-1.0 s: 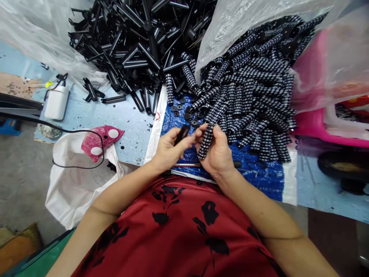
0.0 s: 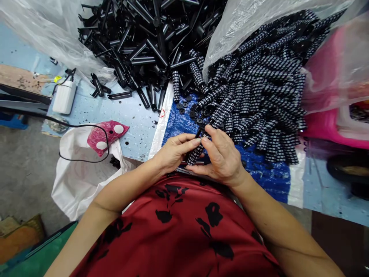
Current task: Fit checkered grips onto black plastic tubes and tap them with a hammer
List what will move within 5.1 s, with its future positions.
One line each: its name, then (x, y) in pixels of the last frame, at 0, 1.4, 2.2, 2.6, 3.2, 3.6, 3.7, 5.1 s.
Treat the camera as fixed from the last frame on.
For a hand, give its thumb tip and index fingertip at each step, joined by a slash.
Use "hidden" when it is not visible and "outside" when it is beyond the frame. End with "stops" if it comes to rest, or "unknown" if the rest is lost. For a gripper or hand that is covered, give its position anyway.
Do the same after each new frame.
small hammer with black handle: (199, 163) (185, 162) (198, 155) (214, 157) stops
black plastic tube: (192, 145) (171, 141) hidden hidden hidden hidden hidden hidden
black plastic tube: hidden hidden hidden hidden (121, 83) (177, 136) (180, 138) (197, 152)
checkered grip: hidden hidden hidden (281, 149) (258, 144) (220, 160) (219, 158) (203, 155)
left hand: (202, 141)/(200, 140) (175, 147)/(168, 140) (144, 97)/(138, 100) unknown
right hand: (188, 166)/(201, 141) (182, 164)/(180, 157) (203, 161)/(204, 155) (265, 153)/(281, 146) (298, 143)/(267, 139) (228, 133)/(211, 143) (225, 135)/(211, 144) (194, 166)/(219, 141)

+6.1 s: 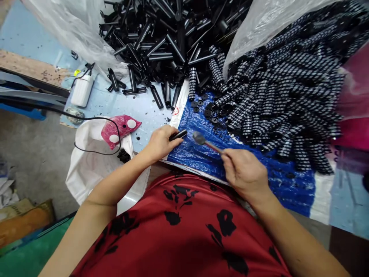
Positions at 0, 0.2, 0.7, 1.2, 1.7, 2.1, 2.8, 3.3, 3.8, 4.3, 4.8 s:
small hammer with black handle: (221, 152) (211, 148) (198, 162) (226, 160) (235, 162) stops
black plastic tube: (156, 96) (156, 96) (156, 96) (156, 96) (148, 94) (184, 125) (202, 138) (213, 141) (214, 145) (208, 138) (206, 140)
checkered grip: hidden hidden hidden hidden (257, 111) (229, 138) (239, 147) (225, 141) (223, 147) (217, 145) (219, 157)
left hand: (181, 140)/(179, 136) (186, 145)/(177, 141) (183, 143)/(176, 137) (151, 117)/(144, 123) (146, 103)/(142, 95) (192, 120)/(186, 122) (224, 142)/(210, 144) (230, 148)/(218, 148) (229, 148)/(225, 142) (225, 138)/(218, 144) (212, 130)/(213, 143)
right hand: (222, 158)/(223, 151) (211, 150)/(212, 142) (201, 165)/(198, 155) (227, 153)/(230, 146) (223, 128)/(247, 96) (249, 138)/(229, 116) (261, 125)/(227, 129) (211, 165)/(246, 126) (214, 162)/(224, 131) (216, 148)/(210, 141) (203, 171)/(234, 140)

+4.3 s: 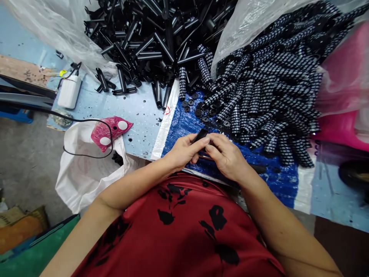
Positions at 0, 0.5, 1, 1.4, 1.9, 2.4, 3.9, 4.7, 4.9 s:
small hammer with black handle: (224, 162) (224, 162) (224, 162) (224, 162) (208, 149) (196, 161) (230, 163) stops
black plastic tube: (199, 138) (196, 140) (200, 148) (194, 147) (177, 139) (178, 138) hidden hidden hidden
checkered grip: (208, 145) (208, 157) (204, 155) (196, 152) hidden hidden hidden hidden hidden
black plastic tube: hidden hidden hidden hidden hidden hidden (143, 86) (201, 137) (203, 138)
checkered grip: hidden hidden hidden hidden hidden hidden (215, 143) (202, 148) (205, 151)
left hand: (213, 138)/(208, 143) (201, 131)/(204, 142) (211, 142)/(207, 145) (204, 145)/(196, 143) (184, 146)/(174, 141) (177, 144)/(171, 140) (141, 93)/(140, 86) (218, 144)/(207, 145) (221, 144)/(206, 148)
right hand: (207, 147)/(201, 140) (194, 171)/(221, 140) (195, 170)/(215, 142) (197, 171)/(215, 139) (210, 151)/(208, 144) (197, 163)/(196, 155) (220, 124)/(204, 131) (203, 161)/(219, 118) (195, 165)/(218, 126)

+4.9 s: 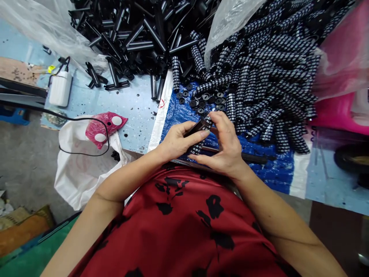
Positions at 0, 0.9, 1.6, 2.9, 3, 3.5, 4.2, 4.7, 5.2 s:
small hammer with black handle: (222, 152) (222, 152) (222, 152) (206, 139) (201, 129) (198, 152) (228, 154) stops
black plastic tube: (196, 129) (196, 125) (196, 126) (164, 140) (168, 134) (171, 130) hidden hidden hidden
checkered grip: (199, 142) (207, 132) (198, 140) hidden hidden hidden hidden hidden hidden
black plastic tube: (154, 87) (154, 87) (154, 87) (154, 87) (154, 87) (154, 87) (154, 87) (139, 85) (164, 116)
left hand: (214, 133)/(201, 138) (210, 129)/(207, 127) (201, 118)/(200, 132) (175, 137)/(167, 130) (176, 137)/(167, 129) (174, 134)/(168, 129) (148, 101)/(145, 105) (140, 90)/(134, 86) (171, 112)/(163, 107)
right hand: (190, 156)/(211, 114) (200, 137)/(198, 123) (188, 155)/(210, 120) (195, 137)/(193, 128) (194, 133)/(196, 127) (185, 154)/(187, 148) (222, 105)/(224, 90) (232, 114)/(231, 102) (233, 112)/(228, 111)

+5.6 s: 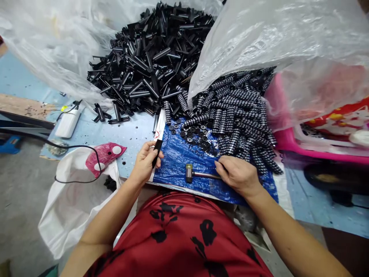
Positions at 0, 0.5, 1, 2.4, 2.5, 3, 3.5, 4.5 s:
black plastic tube: (156, 153) (177, 156) (169, 161) (200, 158) (199, 157) (203, 155) (198, 161) (202, 166)
checkered grip: hidden (240, 175) hidden (238, 172) (234, 173) (218, 164) (224, 174) (207, 172)
left hand: (162, 149)/(157, 145) (182, 155)/(176, 148) (175, 159)/(169, 153) (212, 160)/(202, 162) (211, 158)/(202, 162) (218, 161)/(206, 164) (207, 162)/(201, 164) (207, 158)/(201, 170)
right hand: (220, 162)/(221, 159) (241, 177)/(236, 168) (241, 175)/(231, 173) (237, 171)/(233, 166) (232, 171)/(230, 167) (225, 169)/(222, 163) (230, 160)/(210, 162) (196, 188)/(217, 158)

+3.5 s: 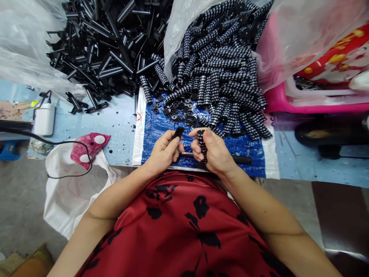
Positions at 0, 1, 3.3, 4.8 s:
black plastic tube: (176, 138) (179, 142) (91, 188) hidden
checkered grip: (202, 146) (184, 146) (99, 183) hidden
black plastic tube: (136, 104) (136, 104) (136, 104) (149, 132)
checkered grip: hidden hidden (209, 128) (192, 139)
left hand: (183, 136)/(181, 140) (180, 131)/(181, 147) (105, 182)/(108, 175) (150, 131)/(148, 126)
right hand: (205, 130)/(190, 137) (178, 165)/(191, 129) (209, 144)/(215, 133) (193, 121)/(182, 127)

